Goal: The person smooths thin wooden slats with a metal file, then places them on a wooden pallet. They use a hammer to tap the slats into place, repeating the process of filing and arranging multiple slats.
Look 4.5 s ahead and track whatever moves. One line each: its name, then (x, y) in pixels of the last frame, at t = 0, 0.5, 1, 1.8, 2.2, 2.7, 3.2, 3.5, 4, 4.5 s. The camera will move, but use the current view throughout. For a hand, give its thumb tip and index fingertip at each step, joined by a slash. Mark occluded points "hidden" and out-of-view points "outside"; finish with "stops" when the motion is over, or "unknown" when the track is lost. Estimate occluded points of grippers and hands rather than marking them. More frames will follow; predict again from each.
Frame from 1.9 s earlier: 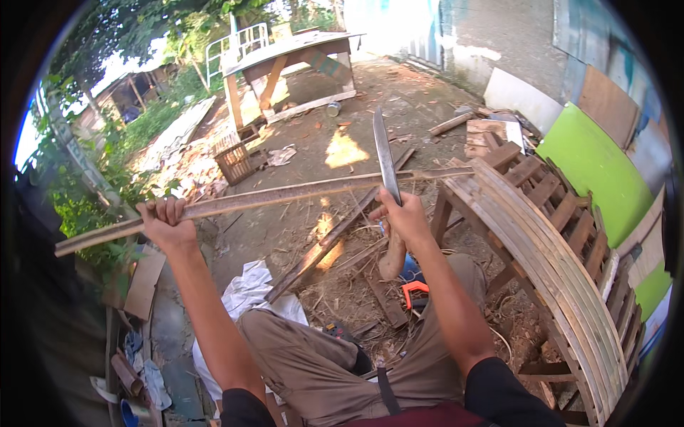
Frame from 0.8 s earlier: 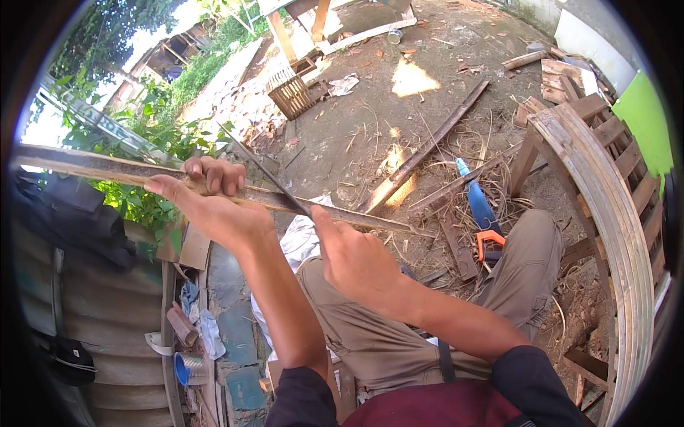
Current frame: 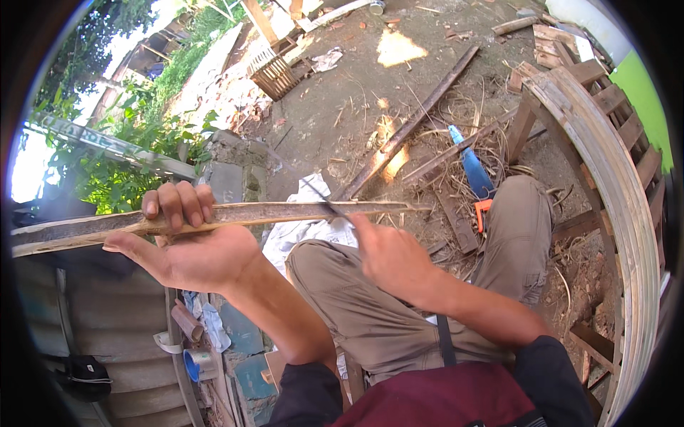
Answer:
long thin bamboo slat: (187, 218) (193, 208) (197, 194) (220, 140) (211, 139) (156, 122) outside outside outside (395, 19)
machete with wooden handle: (321, 199) (397, 202) (396, 219) (433, 221) (440, 210) (433, 202) outside outside outside (378, 7)
left hand: (102, 248)/(157, 208) (98, 234)/(153, 199) (114, 209)/(157, 186) (159, 138)/(181, 119) (193, 125)/(197, 125) (150, 122)/(166, 108) outside outside outside (406, 8)/(413, 25)
right hand: (366, 241)/(362, 224) (414, 229)/(413, 220) (409, 240)/(408, 231) (434, 240)/(438, 242) (443, 234)/(449, 225) (429, 220)/(443, 209) (433, 37)/(443, 30) outside (452, 0)/outside (447, 28)/(460, 19)

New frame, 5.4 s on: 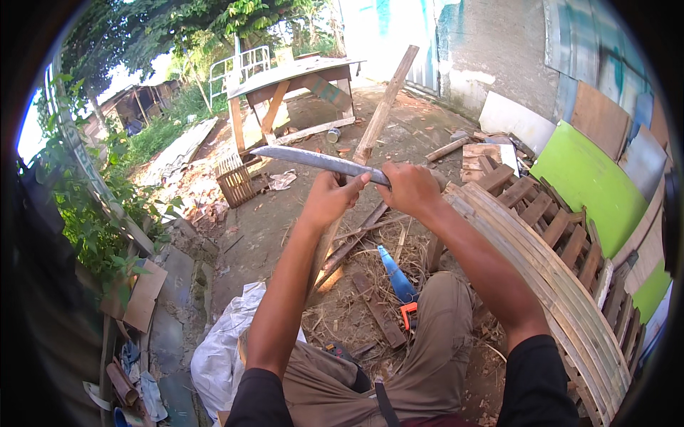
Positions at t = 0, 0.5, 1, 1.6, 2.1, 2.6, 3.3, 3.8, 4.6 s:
long thin bamboo slat: (351, 179) (347, 180) (357, 175) (357, 186) (334, 184) (342, 221) (411, 200) (555, 245) (567, 258)
machete with wooden handle: (340, 165) (338, 164) (354, 152) (351, 165) (423, 139) (388, 290) (399, 315) stops
left hand: (369, 177)/(364, 183) (369, 174)/(364, 181) (372, 165)/(366, 184) (377, 176)/(361, 197) (348, 174)/(336, 191) (350, 206)/(352, 216) (441, 194)/(425, 205) (551, 238)/(549, 227) (505, 242)/(503, 234)
right hand: (381, 186)/(389, 178) (380, 180)/(389, 175) (385, 169)/(394, 164) (383, 179)/(395, 174) (419, 168)/(424, 182) (389, 309)/(406, 292) (487, 199)/(499, 179) (590, 278)/(595, 267) (589, 295)/(597, 284)

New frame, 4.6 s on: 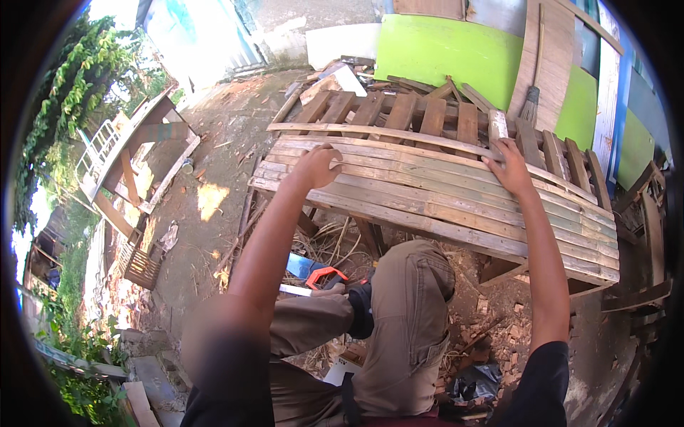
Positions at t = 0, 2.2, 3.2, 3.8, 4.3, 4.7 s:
long thin bamboo slat: (433, 140) (458, 162) (439, 154) (436, 153) (431, 74) (439, 41)
left hand: (341, 172)/(338, 165) (376, 150)/(376, 141) (388, 152)/(379, 138) (388, 152)/(381, 137) (404, 81)/(395, 79) (451, 53)/(456, 59)
right hand: (487, 162)/(492, 145) (474, 171)/(476, 163) (469, 174)/(482, 160) (472, 173)/(485, 155) (502, 156)/(517, 144) (455, 111)/(478, 101)

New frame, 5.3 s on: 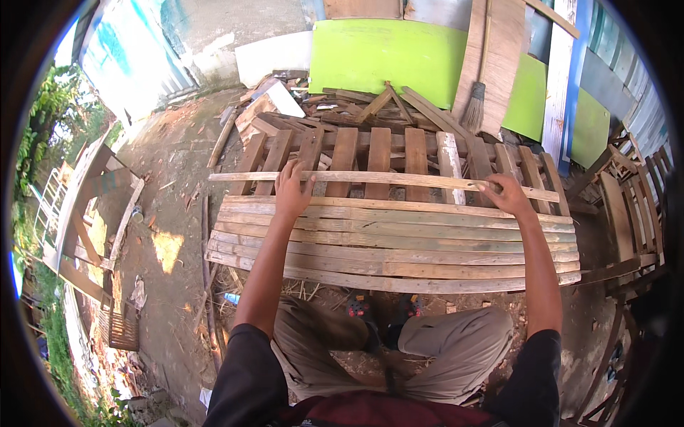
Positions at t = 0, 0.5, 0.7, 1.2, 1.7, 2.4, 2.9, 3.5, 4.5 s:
long thin bamboo slat: (390, 178) (392, 196) (396, 195) (413, 198) (381, 197) (395, 195) (406, 192) (332, 49) (407, 191)
left hand: (311, 175)/(307, 163) (333, 198)/(333, 186) (334, 195)/(333, 185) (334, 196)/(333, 186) (341, 194)/(342, 184) (349, 196)/(345, 185) (349, 189)/(341, 181) (331, 28)/(325, 28) (310, 181)/(308, 173)
right hand: (481, 188)/(486, 184) (448, 202)/(451, 191) (445, 201)/(447, 193) (443, 203)/(446, 194) (451, 200)/(455, 192) (452, 198)/(458, 191) (461, 194)/(471, 183) (414, 152)/(435, 126) (499, 195)/(502, 187)

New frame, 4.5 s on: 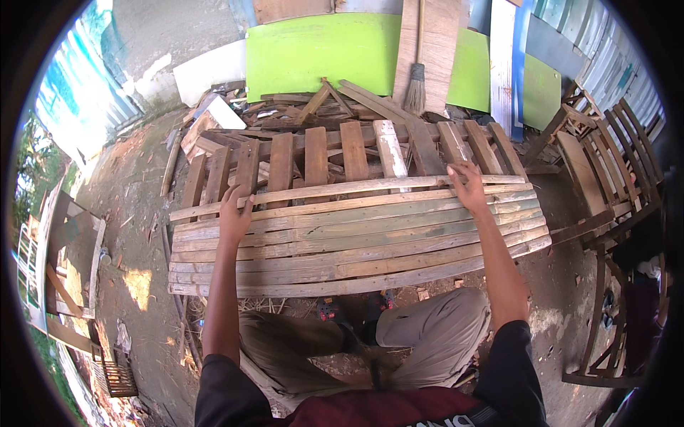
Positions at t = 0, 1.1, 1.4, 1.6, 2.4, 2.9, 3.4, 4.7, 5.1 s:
long thin bamboo slat: (347, 188) (362, 189) (343, 192) (336, 194) (328, 194) (329, 194) (322, 197) (301, 200) (307, 198)
left hand: (250, 196)/(247, 189) (270, 206)/(268, 196) (273, 207)/(269, 196) (282, 210)/(274, 196) (237, 212)/(228, 200) (259, 215)/(248, 199) (278, 217)/(273, 199) (219, 219)/(209, 208) (221, 219)/(211, 206)
right hand: (446, 174)/(449, 165) (394, 192)/(392, 182) (396, 192)/(396, 182) (398, 195)/(402, 182) (404, 189)/(406, 177) (399, 194)/(405, 178) (353, 214)/(357, 187) (338, 215)/(341, 190) (339, 209)/(340, 187)

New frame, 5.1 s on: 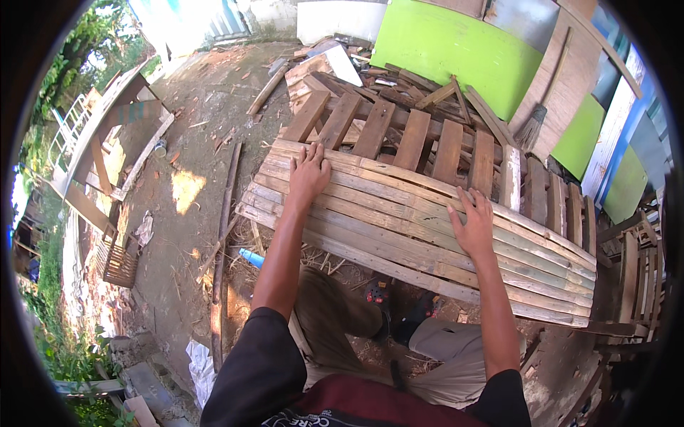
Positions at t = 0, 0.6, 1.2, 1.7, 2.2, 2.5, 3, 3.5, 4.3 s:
long thin bamboo slat: (427, 183) (424, 173) (429, 170) (307, 179) (223, 263) (182, 294) (198, 295) (210, 288) (204, 305)
machete with wooden handle: (259, 297) (259, 297) (259, 297) (259, 297) (270, 299) (277, 300) (288, 303) (287, 304) (223, 321)
left hand: (327, 161)/(319, 143) (335, 158)/(320, 135) (320, 154)/(299, 132) (209, 244)/(207, 246) (234, 330)/(247, 333) (228, 344)/(229, 331) (238, 347)/(240, 336) (250, 352)/(252, 338) (259, 372)/(235, 343)
right hand: (453, 208)/(462, 188) (462, 181)/(466, 184) (465, 178)/(471, 179) (392, 127)/(396, 119) (258, 253)/(258, 240) (318, 287)/(320, 283) (317, 311)/(322, 303) (306, 316)/(312, 307) (256, 328)/(258, 320)

